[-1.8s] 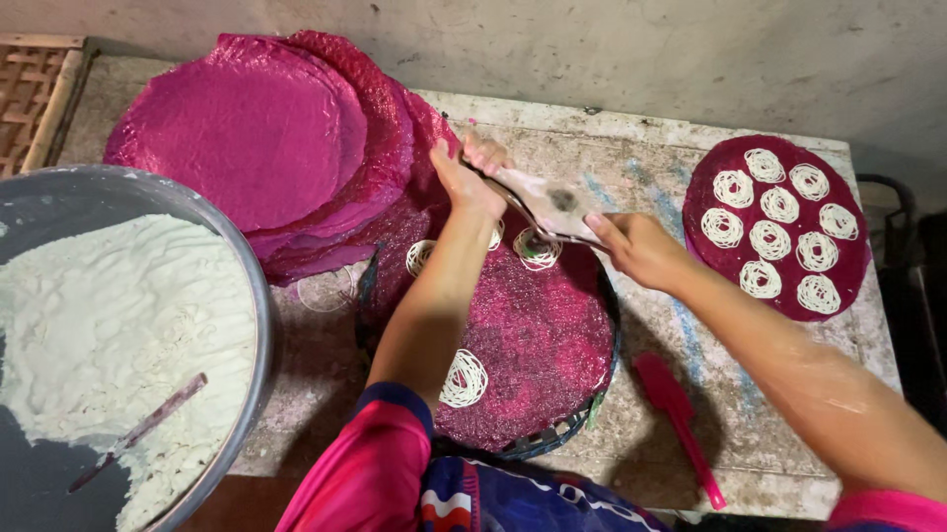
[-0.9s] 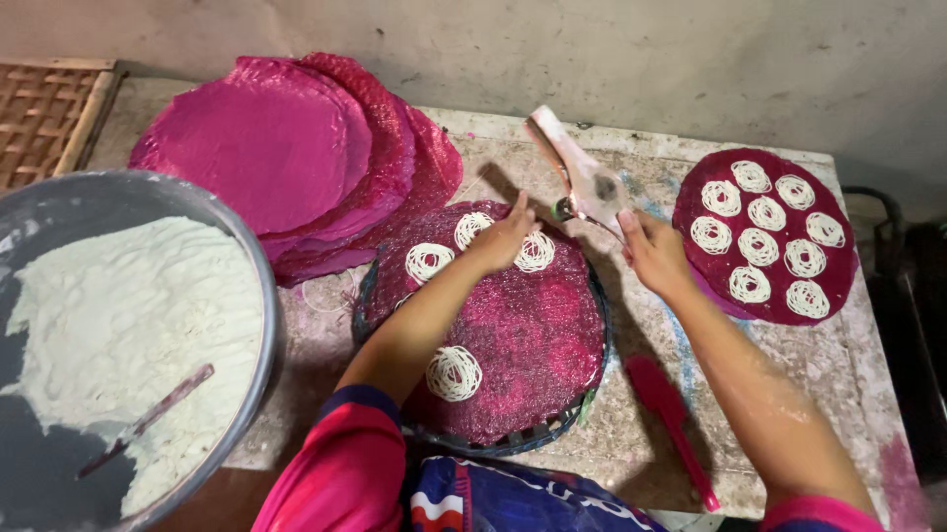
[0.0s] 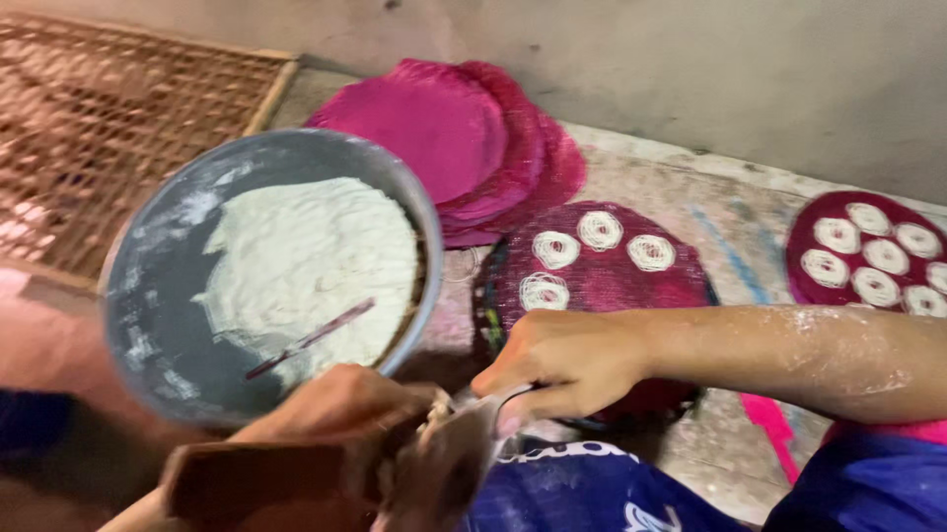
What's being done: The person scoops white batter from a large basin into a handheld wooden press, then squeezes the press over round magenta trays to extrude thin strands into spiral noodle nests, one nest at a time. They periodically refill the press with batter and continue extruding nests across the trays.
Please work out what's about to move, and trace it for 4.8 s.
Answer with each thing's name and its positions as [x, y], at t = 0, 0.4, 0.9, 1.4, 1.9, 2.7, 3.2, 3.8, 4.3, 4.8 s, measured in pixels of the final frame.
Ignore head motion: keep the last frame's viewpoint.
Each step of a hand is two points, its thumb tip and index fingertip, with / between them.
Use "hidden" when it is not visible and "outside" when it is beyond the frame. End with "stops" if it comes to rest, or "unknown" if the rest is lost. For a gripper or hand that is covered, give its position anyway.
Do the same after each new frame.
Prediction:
wooden noodle press with plunger: [407, 470] [327, 337] [253, 343] [254, 346] [225, 300] [184, 327] [228, 288] [177, 312] [184, 307] [304, 306]
batter-covered metal knife: [311, 338] [309, 319] [307, 289] [304, 251] [287, 264] [337, 313] [298, 315] [360, 323] [385, 356] [317, 284]
left hand: [407, 455]/[407, 443] [275, 388]/[298, 376] [259, 395]/[272, 378] [262, 403]/[273, 397] [266, 332]/[267, 319] [224, 324]/[199, 315] [234, 293]/[167, 261] [206, 303]/[105, 294] [212, 309]/[142, 288] [346, 320]/[310, 278]
right hand: [514, 433]/[521, 408] [444, 244]/[397, 248] [367, 333]/[358, 313] [411, 243]/[382, 224] [388, 286]/[342, 252] [418, 307]/[374, 295] [366, 319]/[337, 301] [419, 314]/[384, 312] [446, 340]/[405, 344] [352, 301]/[348, 294]

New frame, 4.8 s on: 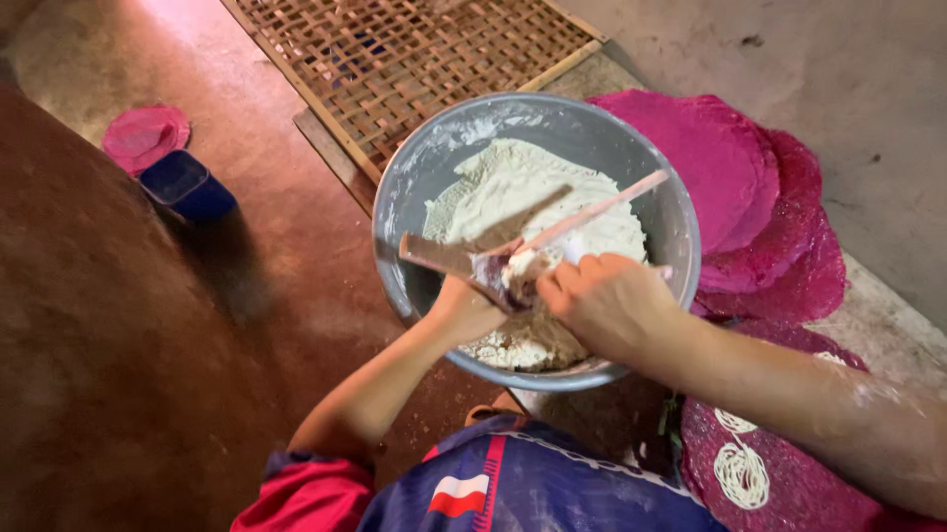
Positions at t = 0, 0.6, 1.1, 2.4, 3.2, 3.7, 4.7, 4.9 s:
wooden noodle press with plunger: [506, 269] [456, 232] [477, 250] [492, 250] [465, 237] [391, 168] [779, 468] [803, 502]
batter-covered metal knife: [592, 276] [562, 254] [553, 264] [564, 261] [553, 247] [558, 270] [494, 308] [494, 308]
left hand: [534, 303]/[525, 248] [484, 255]/[469, 207] [495, 270]/[491, 221] [498, 265]/[489, 210] [488, 253]/[484, 202] [426, 199]/[419, 179] [734, 476]/[751, 450] [755, 520]/[793, 491]
right hand: [575, 298]/[573, 289] [616, 277]/[600, 260] [585, 279]/[568, 263] [547, 274]/[543, 270] [615, 267]/[608, 259] [590, 287]/[566, 259] outside outside

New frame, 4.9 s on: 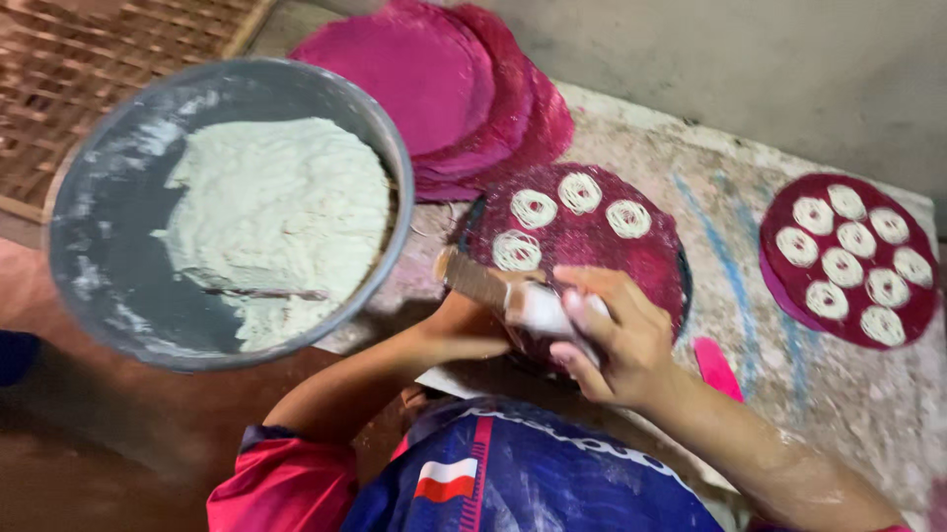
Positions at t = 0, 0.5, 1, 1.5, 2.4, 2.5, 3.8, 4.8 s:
wooden noodle press with plunger: [540, 310] [625, 272] [626, 248] [621, 237] [630, 237] [643, 236] [649, 241] [693, 238]
left hand: [535, 343]/[552, 305] [522, 234]/[585, 165] [528, 165]/[549, 152] [528, 147]/[545, 147] [548, 213]/[573, 239] [544, 227]/[559, 250] [573, 141]/[590, 159] [580, 227]/[580, 216]
right hand: [549, 346]/[565, 292] [718, 334]/[652, 350] [690, 276]/[661, 322] [668, 261]/[659, 313] [679, 262]/[655, 297] [692, 265]/[661, 296] [701, 266]/[692, 323] [734, 270]/[708, 304]

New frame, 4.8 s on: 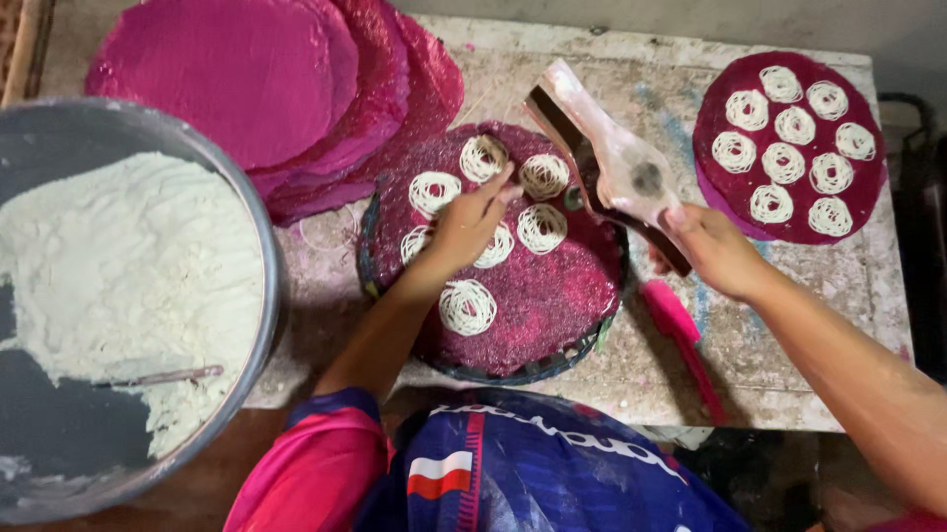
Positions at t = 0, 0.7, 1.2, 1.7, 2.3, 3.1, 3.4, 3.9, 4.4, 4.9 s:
wooden noodle press with plunger: [621, 177] [559, 253] [568, 236] [571, 219] [609, 282] [598, 260] [622, 234] [661, 216] [758, 311] [768, 313]
left hand: [500, 192]/[502, 173] [426, 163]/[459, 189] [436, 152]/[468, 179] [504, 197]/[531, 217] [485, 172]/[529, 187] [483, 162]/[508, 194] [511, 152]/[544, 171] [562, 236]/[570, 211] [564, 263]/[576, 257] [571, 259]/[563, 254]
right hand: [668, 207]/[649, 243] [607, 269]/[615, 302] [615, 255]/[629, 284] [618, 243]/[618, 261] [671, 290]/[664, 336] [645, 280]/[657, 301] [668, 265]/[675, 267] [691, 272]/[680, 285] [756, 380]/[716, 347] [762, 386]/[721, 348]

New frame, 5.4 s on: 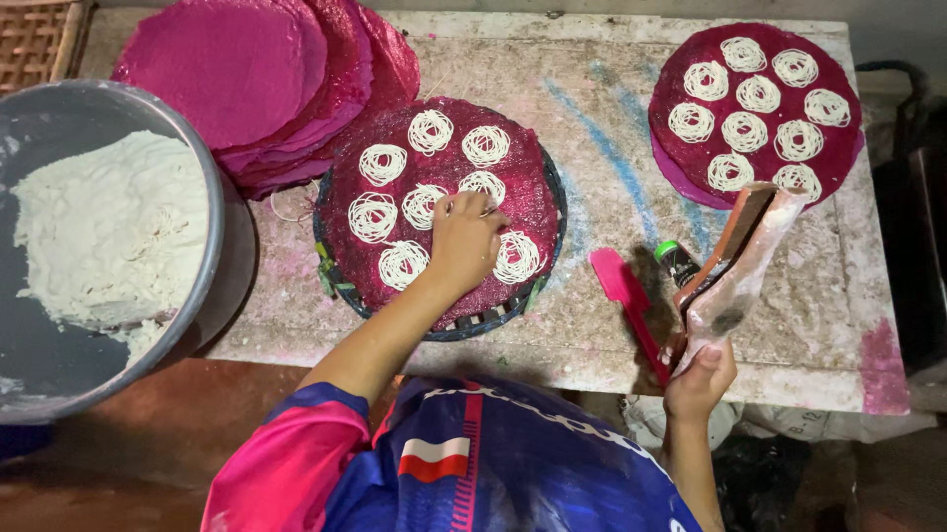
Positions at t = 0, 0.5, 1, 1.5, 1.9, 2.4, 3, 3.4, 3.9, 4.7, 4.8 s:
wooden noodle press with plunger: [728, 281] [699, 265] [235, 419] [58, 404] [150, 296] [62, 289] [18, 320] [20, 325] [23, 321] [101, 273] [109, 277]
batter-covered metal knife: [126, 322] [126, 322] [126, 322] [126, 322] [146, 315] [168, 308] [189, 300] [215, 298] [247, 295] [115, 222] [105, 231]
left hand: [497, 238]/[508, 226] [510, 244]/[529, 210] [272, 446]/[263, 399] [25, 417]/[48, 379] [185, 340]/[212, 330] [105, 289]/[66, 274] [56, 305]/outside [58, 304]/outside [63, 305]/outside [145, 277]/[103, 249] [147, 284]/[116, 256]
right hand: [721, 350]/[691, 319] [679, 339]/[655, 326] [315, 413]/[283, 336] [190, 397]/[204, 371] [174, 202]/[112, 206] [104, 255]/[76, 231] [210, 302]/[210, 286] [191, 288]/[193, 287] [258, 283]/[242, 295] [106, 254]/[110, 250] [86, 264]/[86, 260]

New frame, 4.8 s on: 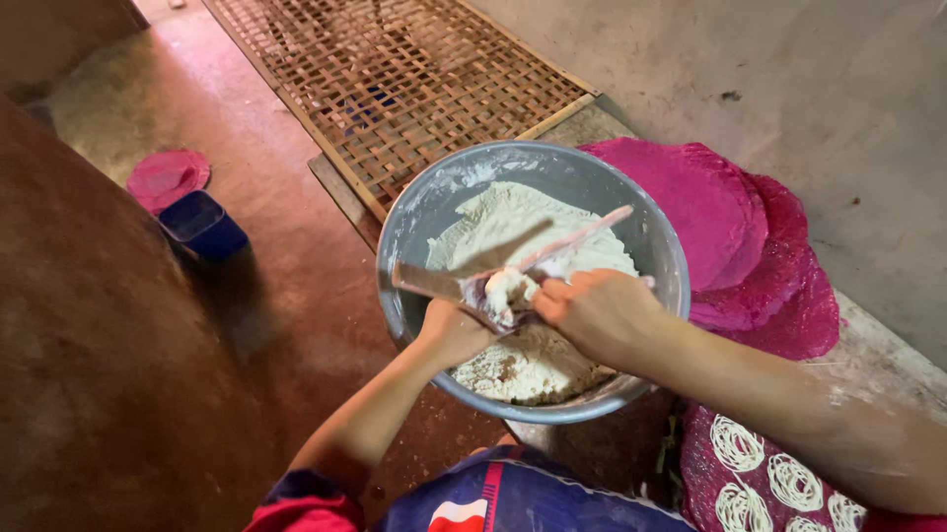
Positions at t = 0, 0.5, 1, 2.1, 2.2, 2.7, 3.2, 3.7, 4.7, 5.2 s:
wooden noodle press with plunger: [496, 288] [491, 277] [462, 259] [475, 267] [497, 280] [487, 291] [484, 278] [449, 237] [728, 456] outside
batter-covered metal knife: [580, 291] [580, 284] [487, 223] [575, 302] [556, 299] [536, 305] [566, 304] [515, 307] [492, 346] [492, 346]
left hand: [515, 316]/[511, 278] [510, 304]/[504, 253] [485, 268]/[467, 224] [461, 268]/[461, 221] [487, 288]/[487, 243] [501, 316]/[497, 260] [492, 298]/[491, 238] [461, 261]/[446, 199] [664, 483]/[688, 438] outside
right hand: [556, 305]/[551, 299] [564, 299]/[554, 291] [560, 323]/[532, 265] [602, 326]/[580, 306] [582, 318]/[564, 305] [582, 327]/[568, 308] [561, 321]/[548, 297] [534, 334]/[526, 290] [905, 508]/[934, 402] outside

